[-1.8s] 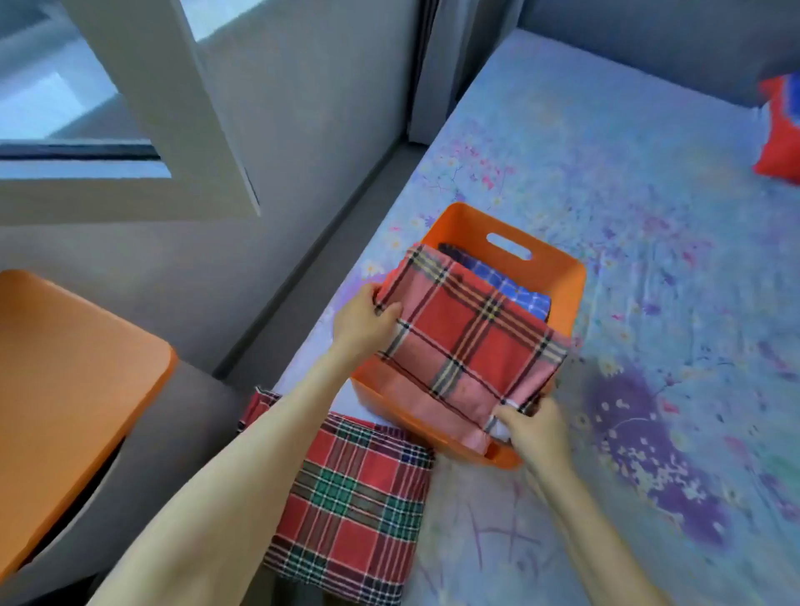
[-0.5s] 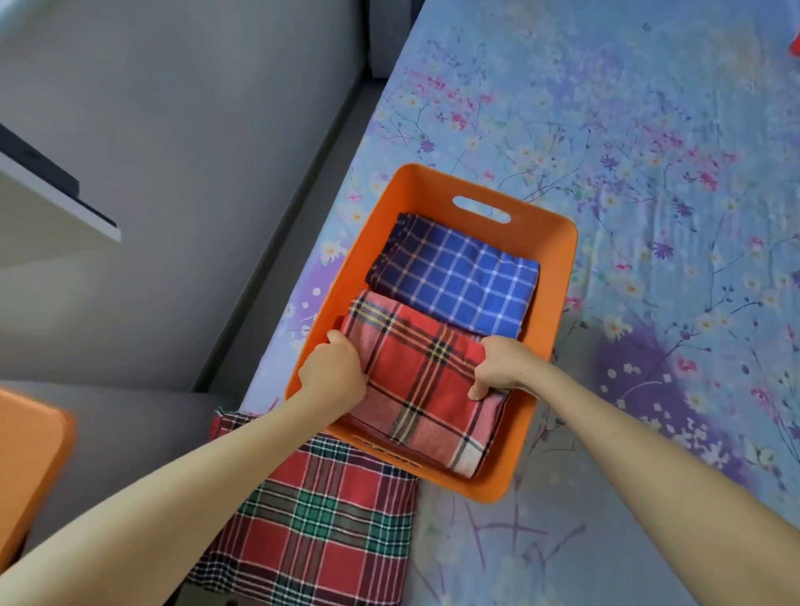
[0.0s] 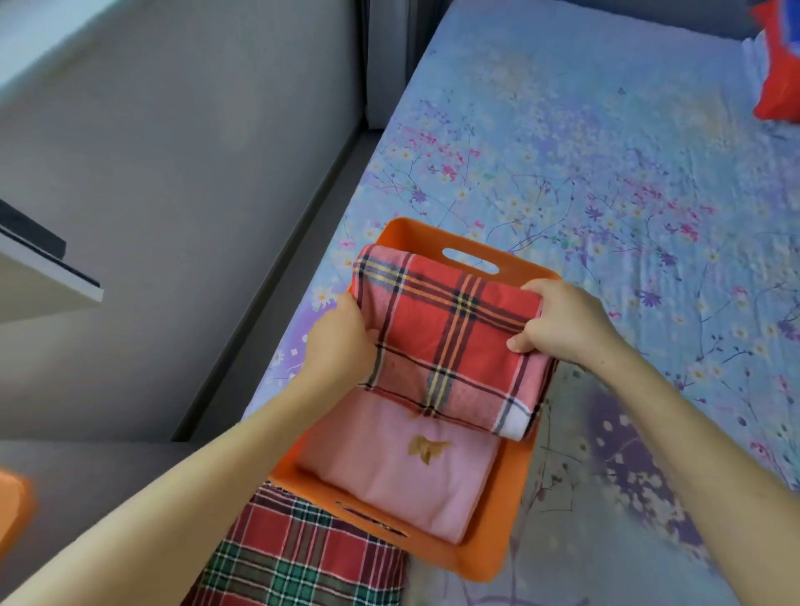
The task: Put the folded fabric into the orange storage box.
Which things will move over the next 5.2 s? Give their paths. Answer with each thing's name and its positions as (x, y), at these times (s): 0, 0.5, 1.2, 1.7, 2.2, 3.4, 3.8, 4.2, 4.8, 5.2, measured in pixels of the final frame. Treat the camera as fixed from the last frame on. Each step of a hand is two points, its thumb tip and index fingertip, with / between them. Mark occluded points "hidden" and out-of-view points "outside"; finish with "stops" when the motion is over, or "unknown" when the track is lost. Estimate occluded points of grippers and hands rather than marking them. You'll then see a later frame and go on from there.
red and green tartan folded cloth: (300, 562) (300, 562) (300, 562) (284, 602) outside (433, 384) (425, 403) (412, 428) (352, 562) (356, 545)
orange storage box: (419, 406) (419, 406) (419, 406) (419, 406) (419, 406) (419, 406) (426, 397) (409, 438) (356, 555) (356, 555)
left hand: (364, 326)/(346, 314) (432, 319)/(424, 285) (319, 383)/(334, 367) (265, 530)/(291, 506) outside (311, 446)/(335, 422) (294, 421)/(287, 409) (254, 483)/(270, 477) outside/(293, 568) outside/(304, 542)
right hand: (505, 343)/(517, 290) (452, 341)/(469, 305) (369, 567)/(363, 578) (347, 589)/(377, 557) outside (438, 539)/(419, 489) (449, 486)/(434, 463) (508, 550)/(507, 576) outside/(399, 565) outside/(397, 522)

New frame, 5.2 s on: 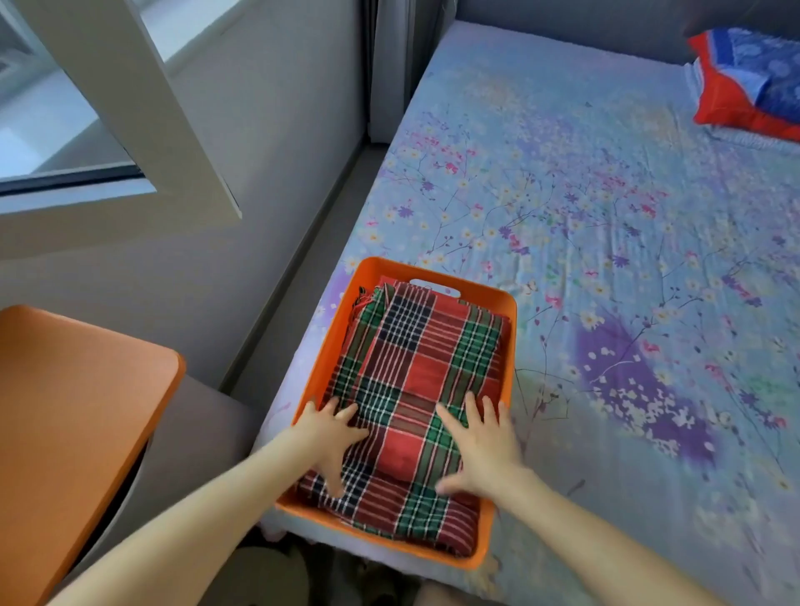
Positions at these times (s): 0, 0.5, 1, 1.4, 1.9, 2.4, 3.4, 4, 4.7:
orange box lid: (69, 431) (69, 431) (69, 431) (69, 431) (96, 437) (265, 396) (429, 364) (417, 377) (398, 411)
left hand: (336, 482)/(369, 416) (425, 324)/(409, 300) (273, 336)/(279, 331) outside outside (9, 524)/outside (308, 442)/(286, 426) (316, 432)/(297, 419) (369, 261)/(368, 264)
right hand: (428, 480)/(440, 390) (437, 387)/(451, 314) (354, 367)/(354, 368) (110, 551)/(116, 550) outside (275, 526)/(267, 510) (472, 491)/(490, 494) (485, 487)/(505, 470) (503, 300)/(500, 305)

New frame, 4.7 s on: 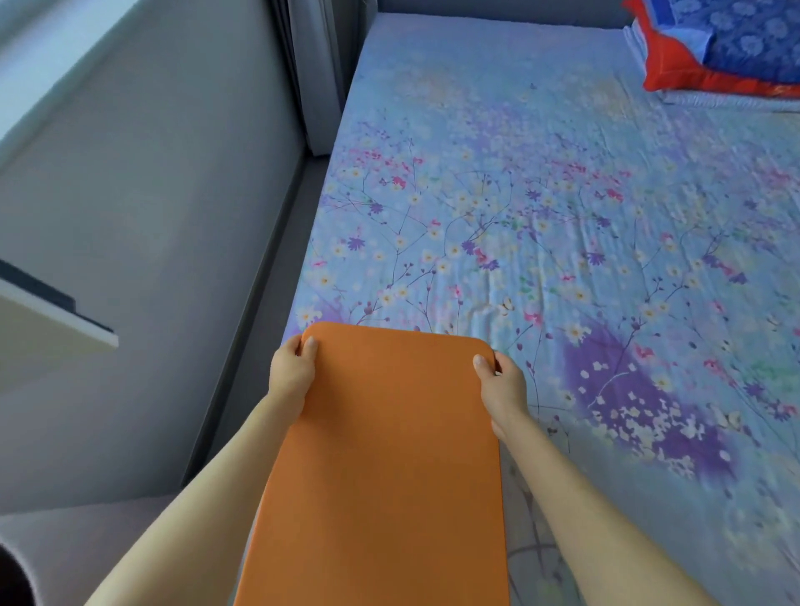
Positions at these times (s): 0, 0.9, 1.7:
orange box lid: (385, 475) (381, 489) (379, 531)
left hand: (312, 336)/(313, 335) (312, 320)/(313, 327) (267, 491)/(270, 493)
right hand: (478, 354)/(475, 356) (482, 353)/(478, 375) (493, 571)/(495, 596)

